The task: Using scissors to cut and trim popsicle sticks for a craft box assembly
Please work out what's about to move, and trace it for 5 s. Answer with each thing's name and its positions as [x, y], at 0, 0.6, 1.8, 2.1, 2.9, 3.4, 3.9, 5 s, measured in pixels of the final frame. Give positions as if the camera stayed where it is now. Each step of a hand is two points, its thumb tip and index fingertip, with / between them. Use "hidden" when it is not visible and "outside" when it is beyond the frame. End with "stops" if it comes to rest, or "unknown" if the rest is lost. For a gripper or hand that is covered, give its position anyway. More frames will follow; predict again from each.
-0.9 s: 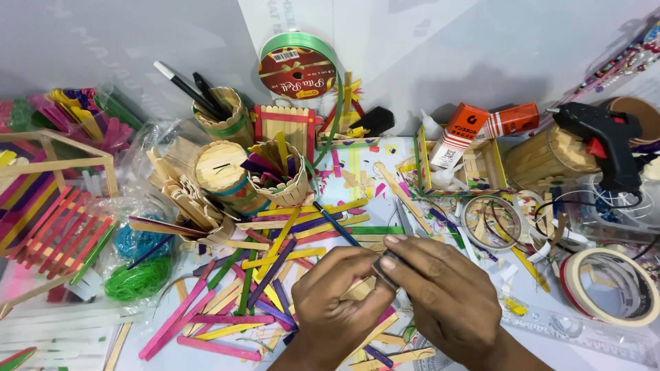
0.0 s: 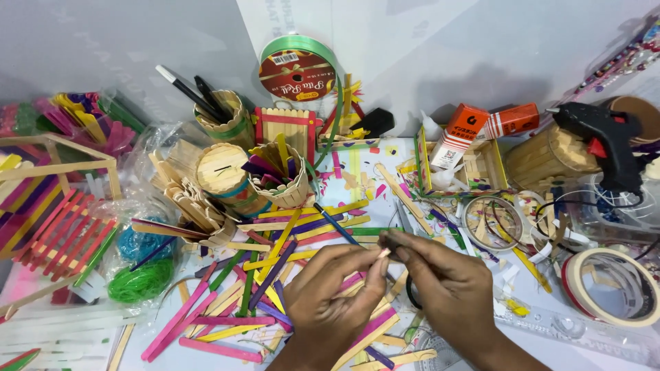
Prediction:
small pink and wood popsicle stick piece: [383, 255] [391, 265] stops
folded dark gray sandpaper: [392, 245] [407, 249] [395, 270] [403, 243] [398, 267] [409, 239] [400, 262] [395, 248]
left hand: [385, 257]/[379, 248] [393, 264]/[385, 261] [387, 265]/[382, 265] [391, 265]/[385, 262] stops
right hand: [399, 256]/[392, 235] [403, 262]/[397, 236] [411, 272]/[390, 254] [406, 250]/[394, 229] [416, 266]/[394, 251] [421, 245]/[404, 227] [417, 263]/[395, 246] [399, 265]/[387, 240]

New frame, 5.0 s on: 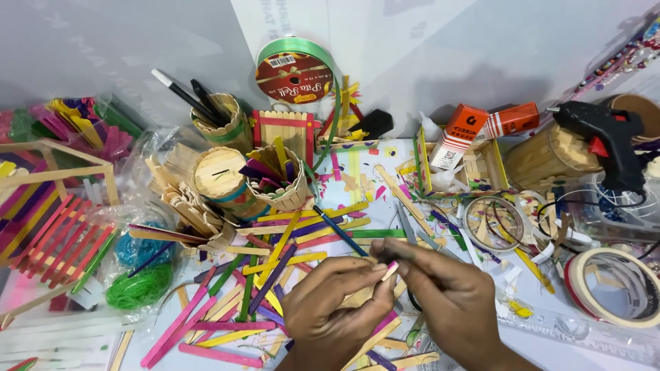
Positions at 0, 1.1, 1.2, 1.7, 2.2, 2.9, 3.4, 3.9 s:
small pink and wood popsicle stick piece: [389, 272] [388, 272] [387, 272] [375, 256] [364, 250] [386, 256] [384, 293] [387, 279]
folded dark gray sandpaper: [395, 250] [390, 288] [394, 261] [395, 249] [402, 254] [401, 258] [422, 264] [403, 273]
left hand: [392, 271]/[382, 267] [392, 281]/[382, 267] [391, 269]/[383, 266] [382, 263]/[375, 254] [357, 252]/[363, 243] [383, 264]/[398, 262] [381, 288]/[388, 303] [384, 266]/[396, 276]
right hand: [399, 268]/[386, 242] [411, 297]/[388, 271] [413, 277]/[397, 251] [407, 264]/[393, 236] [419, 267]/[401, 242] [418, 266]/[397, 245] [431, 270]/[418, 248] [416, 278]/[398, 257]

